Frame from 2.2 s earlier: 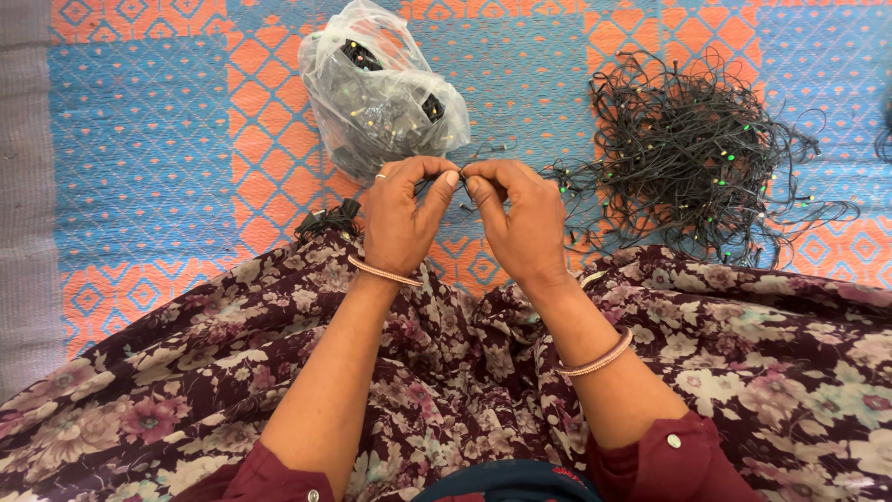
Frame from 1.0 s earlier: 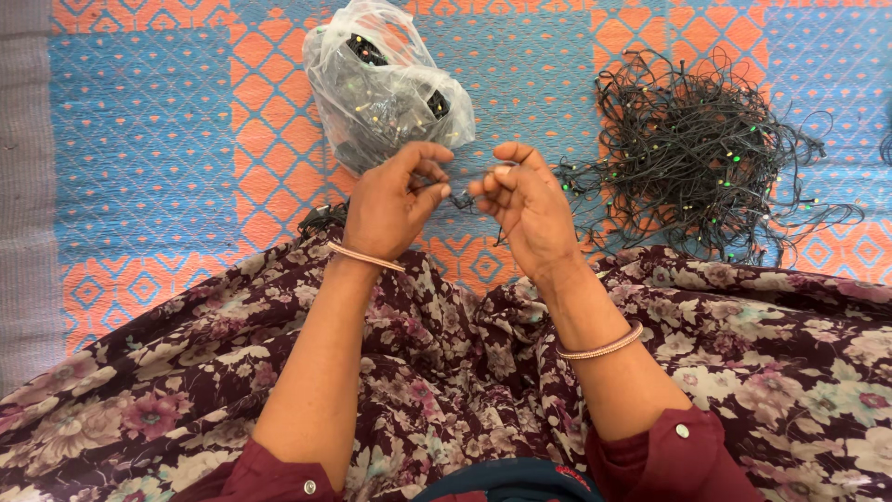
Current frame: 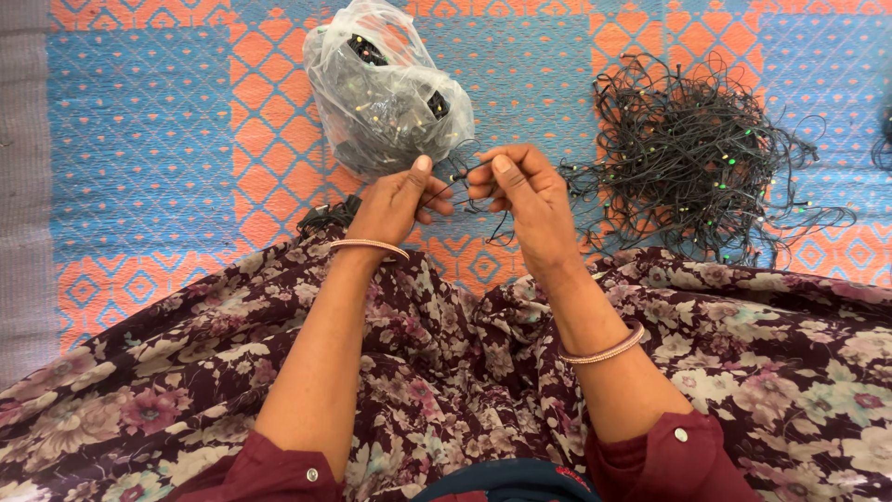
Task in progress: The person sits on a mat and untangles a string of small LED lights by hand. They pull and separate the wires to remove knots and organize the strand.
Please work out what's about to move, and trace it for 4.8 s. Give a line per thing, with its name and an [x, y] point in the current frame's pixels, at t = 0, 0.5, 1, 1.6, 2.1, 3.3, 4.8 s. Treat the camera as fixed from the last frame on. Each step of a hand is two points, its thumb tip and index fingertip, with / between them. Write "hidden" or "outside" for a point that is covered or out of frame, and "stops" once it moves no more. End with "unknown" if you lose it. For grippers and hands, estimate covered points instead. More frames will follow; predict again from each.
black LED light string: [460, 181] [457, 175] [475, 174] [468, 175] [471, 169] [576, 178] [515, 145]
left hand: [428, 154]/[447, 190] [442, 160]/[449, 177] [464, 179]/[462, 188] [454, 161]/[458, 166] [457, 156]/[465, 160] [542, 208]/[538, 167] [505, 135]/[505, 126]
right hand: [501, 162]/[483, 165] [448, 220]/[450, 212] [469, 190]/[480, 161] [484, 178]/[475, 164] [477, 181]/[481, 174] [677, 124]/[694, 96] [519, 153]/[521, 152]

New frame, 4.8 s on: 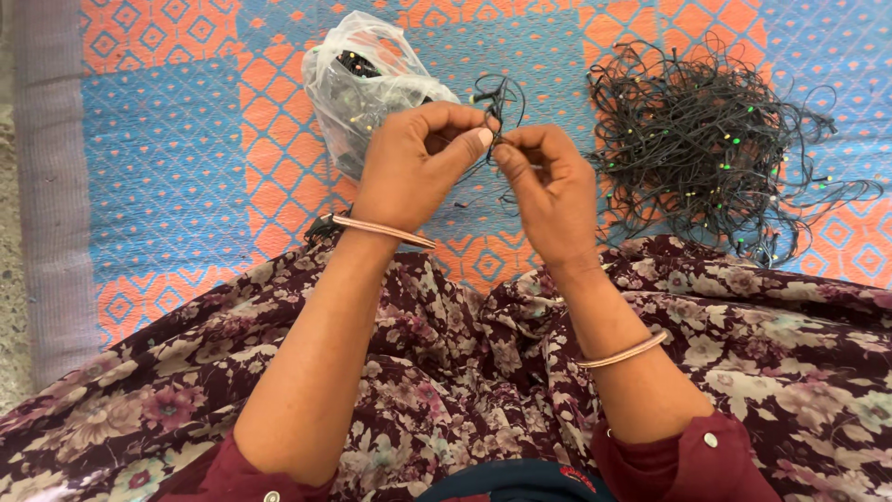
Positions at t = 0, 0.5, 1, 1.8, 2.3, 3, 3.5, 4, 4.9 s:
black LED light string: [495, 139] [493, 169] [486, 172] [493, 178] [487, 189] [513, 196] [495, 184] [483, 182] [483, 189]
left hand: [482, 131]/[482, 121] [484, 167]/[476, 119] [462, 142]/[476, 142] [440, 128]/[475, 176] [454, 147]/[465, 183] [504, 206]/[510, 135] [475, 145]/[477, 146] [477, 163]/[488, 152] [472, 144]/[466, 130]
right hand: [499, 147]/[502, 145] [528, 152]/[514, 155] [499, 171]/[508, 152] [509, 167]/[511, 135] [498, 177]/[498, 170] [547, 135]/[527, 146] [524, 151]/[515, 142] [490, 182]/[495, 159] [485, 187]/[495, 177]

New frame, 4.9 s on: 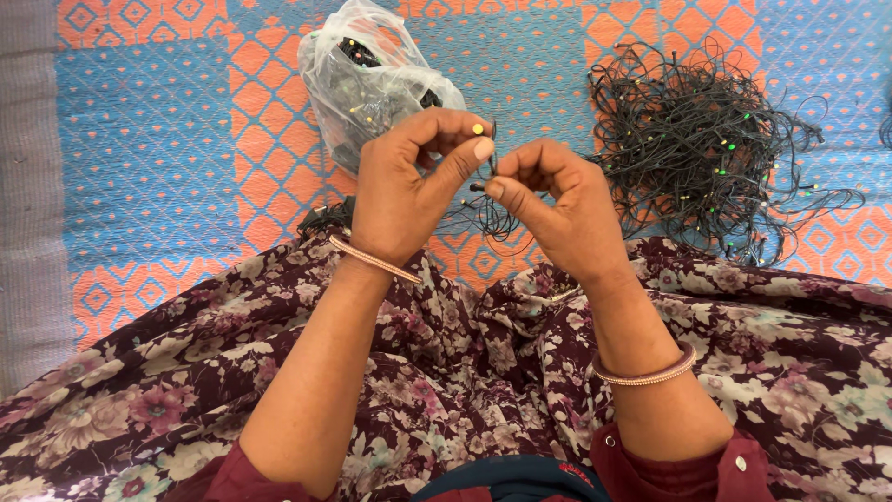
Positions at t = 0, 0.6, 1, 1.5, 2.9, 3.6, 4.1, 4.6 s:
black LED light string: [492, 188] [432, 164] [380, 155] [409, 179] [366, 153] [370, 159] [424, 152] [413, 163]
left hand: [484, 142]/[479, 128] [244, 39]/[255, 49] [293, 52]/[310, 55] [184, 25]/[205, 47] outside/[47, 6] outside [317, 56]/[311, 56] [311, 36]/[314, 39]
right hand: [493, 186]/[503, 177] [490, 188]/[498, 181] [396, 188]/[403, 158] [468, 212]/[472, 208] [454, 115]/[445, 116] [467, 77]/[458, 76] [489, 71]/[479, 69] [509, 66]/[497, 69]

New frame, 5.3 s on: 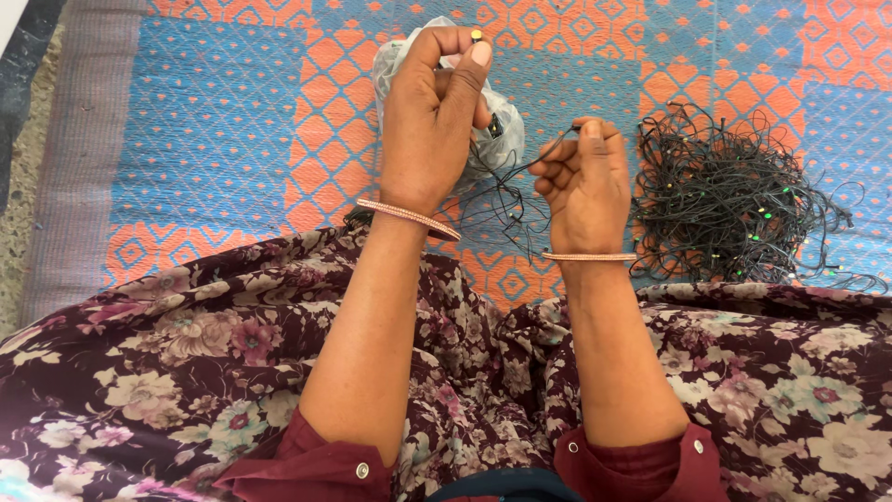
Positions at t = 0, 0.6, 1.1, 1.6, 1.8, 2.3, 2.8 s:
black LED light string: [507, 188] [515, 182] [519, 157] [526, 173] [528, 173] [550, 183] [552, 176]
left hand: [484, 50]/[484, 51] [443, 49]/[454, 58] [451, 60]/[459, 56] [453, 67]/[461, 62] [522, 103]/[509, 92] [561, 168]/[561, 151] [550, 153]/[545, 144]
right hand: [598, 126]/[579, 127] [607, 124]/[585, 126] [652, 124]/[636, 123] [673, 129]/[659, 132] [674, 129]/[659, 131] [640, 128]/[623, 133] [636, 127]/[616, 129]

